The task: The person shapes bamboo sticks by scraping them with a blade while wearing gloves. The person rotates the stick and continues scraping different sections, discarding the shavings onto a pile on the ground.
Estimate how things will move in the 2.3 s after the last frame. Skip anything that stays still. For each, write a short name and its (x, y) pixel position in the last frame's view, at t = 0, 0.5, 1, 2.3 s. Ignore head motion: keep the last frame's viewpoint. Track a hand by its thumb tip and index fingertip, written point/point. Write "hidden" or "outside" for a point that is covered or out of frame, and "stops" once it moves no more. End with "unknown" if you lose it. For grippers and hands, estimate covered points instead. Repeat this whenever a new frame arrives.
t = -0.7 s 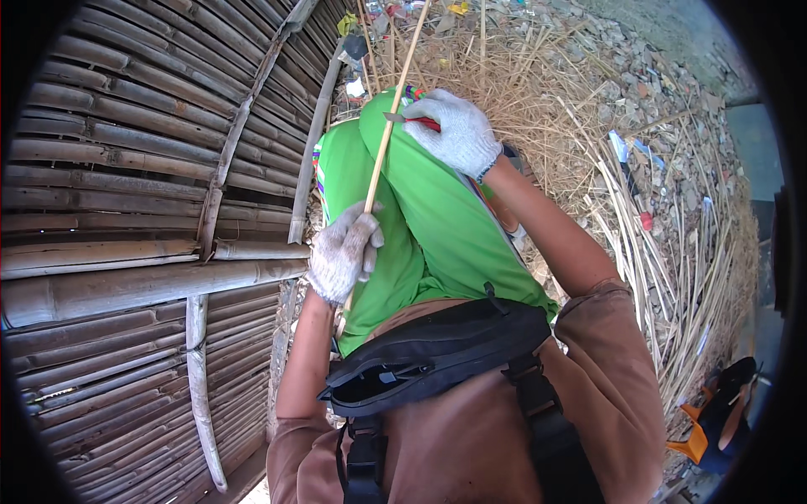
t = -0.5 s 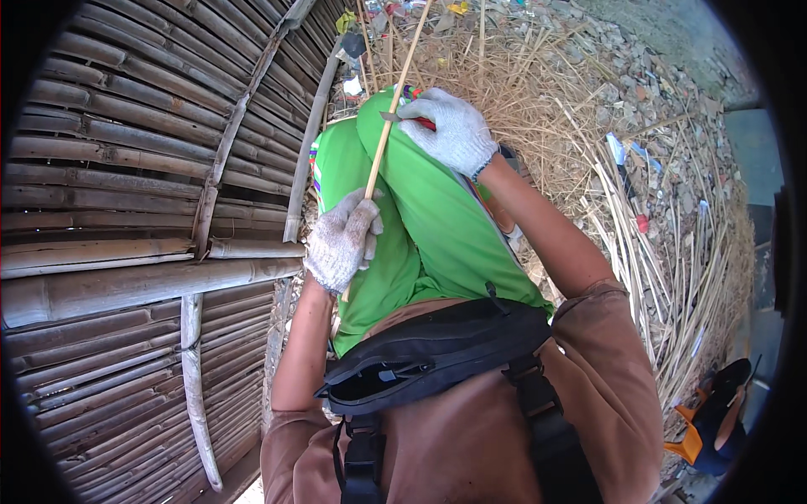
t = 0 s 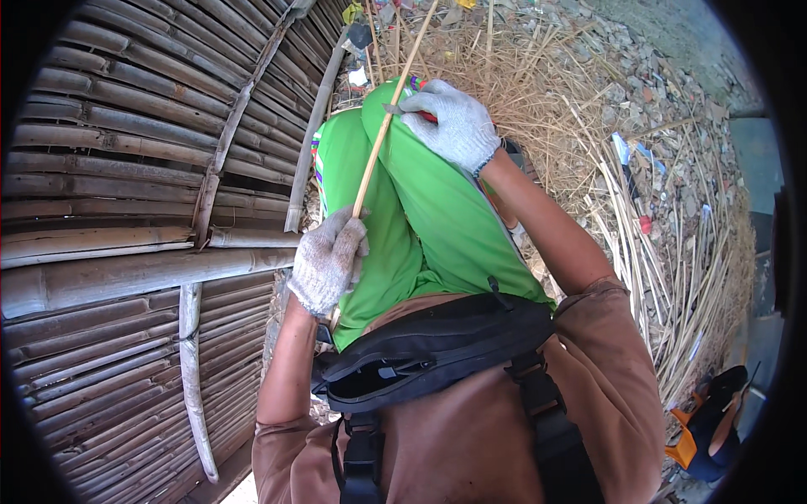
thin bamboo stick: (392, 105) (386, 115) (394, 94) (360, 183)
left hand: (356, 223)/(367, 219) (346, 243)/(343, 226) (356, 215)/(349, 197) (316, 333)/(332, 330)

